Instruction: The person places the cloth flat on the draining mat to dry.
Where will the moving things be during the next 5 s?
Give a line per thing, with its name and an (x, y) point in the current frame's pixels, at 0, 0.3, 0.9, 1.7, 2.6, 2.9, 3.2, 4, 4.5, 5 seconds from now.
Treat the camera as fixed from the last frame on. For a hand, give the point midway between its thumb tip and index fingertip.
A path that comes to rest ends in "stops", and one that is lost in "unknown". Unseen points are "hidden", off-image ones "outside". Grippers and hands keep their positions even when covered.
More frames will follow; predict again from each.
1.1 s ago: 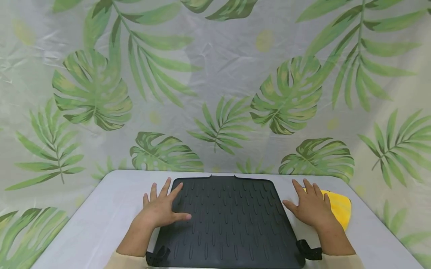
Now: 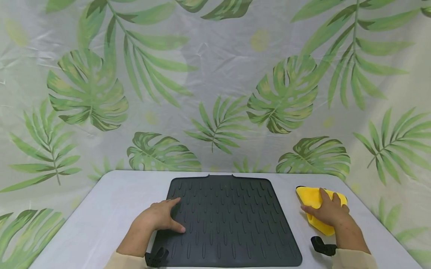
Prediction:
yellow cloth with black trim: (322, 207) (322, 208) (321, 207) (319, 207) (309, 201) (307, 198) (304, 194) (295, 190) (291, 187) (287, 186)
right hand: (313, 197) (313, 200) (313, 204) (312, 204) (309, 194) (307, 189) (306, 185) (297, 182) (292, 180) (289, 180)

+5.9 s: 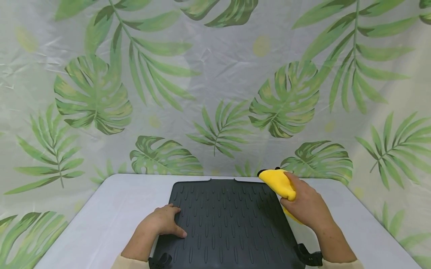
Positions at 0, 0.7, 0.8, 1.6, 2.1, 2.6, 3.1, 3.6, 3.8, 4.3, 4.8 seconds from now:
yellow cloth with black trim: (283, 189) (273, 191) (271, 191) (263, 192) (257, 193) (247, 196) (237, 202) (229, 209) (228, 212) stops
right hand: (286, 185) (277, 188) (275, 188) (269, 191) (262, 193) (254, 197) (245, 205) (237, 212) (235, 213) stops

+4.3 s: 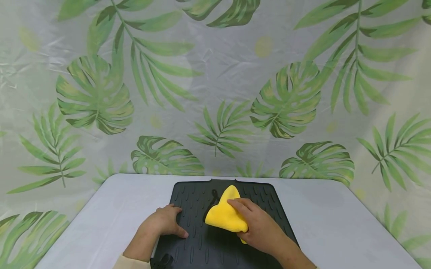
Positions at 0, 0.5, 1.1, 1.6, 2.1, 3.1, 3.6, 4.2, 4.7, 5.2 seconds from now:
yellow cloth with black trim: (228, 214) (228, 214) (230, 221) (230, 221) (230, 222) (233, 226) stops
right hand: (236, 216) (236, 217) (235, 214) (234, 214) (236, 219) (236, 218) (239, 214) (257, 209) (252, 215) (248, 212)

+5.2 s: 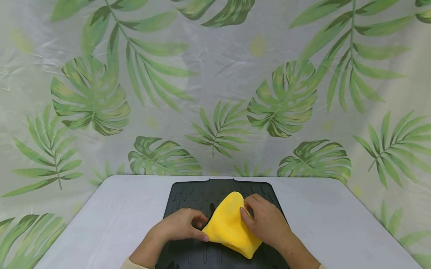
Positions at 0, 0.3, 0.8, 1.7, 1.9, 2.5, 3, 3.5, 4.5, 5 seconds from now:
left hand: (212, 230) (213, 233) (210, 225) (218, 206) (219, 211) (209, 229) (208, 209) (208, 201) (209, 198) (211, 203)
right hand: (246, 211) (246, 210) (245, 211) (236, 221) (240, 217) (246, 220) (248, 206) (239, 200) (245, 194) (247, 197)

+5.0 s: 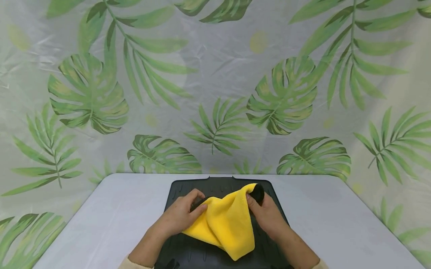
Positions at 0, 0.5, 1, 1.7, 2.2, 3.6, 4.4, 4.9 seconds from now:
yellow cloth with black trim: (227, 221) (235, 217) (237, 213) (230, 218) (233, 215) (222, 207) (223, 224) (224, 226)
left hand: (211, 201) (215, 217) (206, 210) (191, 183) (197, 189) (185, 180) (193, 191) (188, 217)
right hand: (246, 195) (261, 183) (273, 179) (250, 189) (260, 186) (257, 193) (259, 189) (256, 207)

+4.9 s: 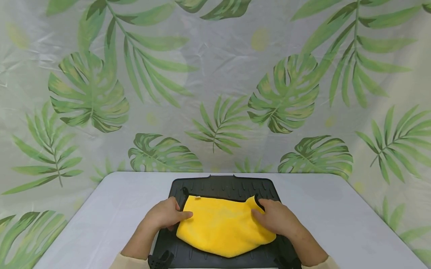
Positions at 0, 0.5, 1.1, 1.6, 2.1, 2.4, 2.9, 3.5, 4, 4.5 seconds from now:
yellow cloth with black trim: (225, 225) (225, 216) (221, 220) (222, 211) (223, 225) (224, 218) stops
left hand: (189, 216) (190, 192) (185, 216) (188, 192) (189, 211) (187, 195) (185, 217) (191, 209) (191, 210) (194, 194)
right hand: (257, 206) (259, 200) (265, 227) (259, 201) (259, 202) (263, 189) (260, 208) (260, 201) (259, 206) (259, 199)

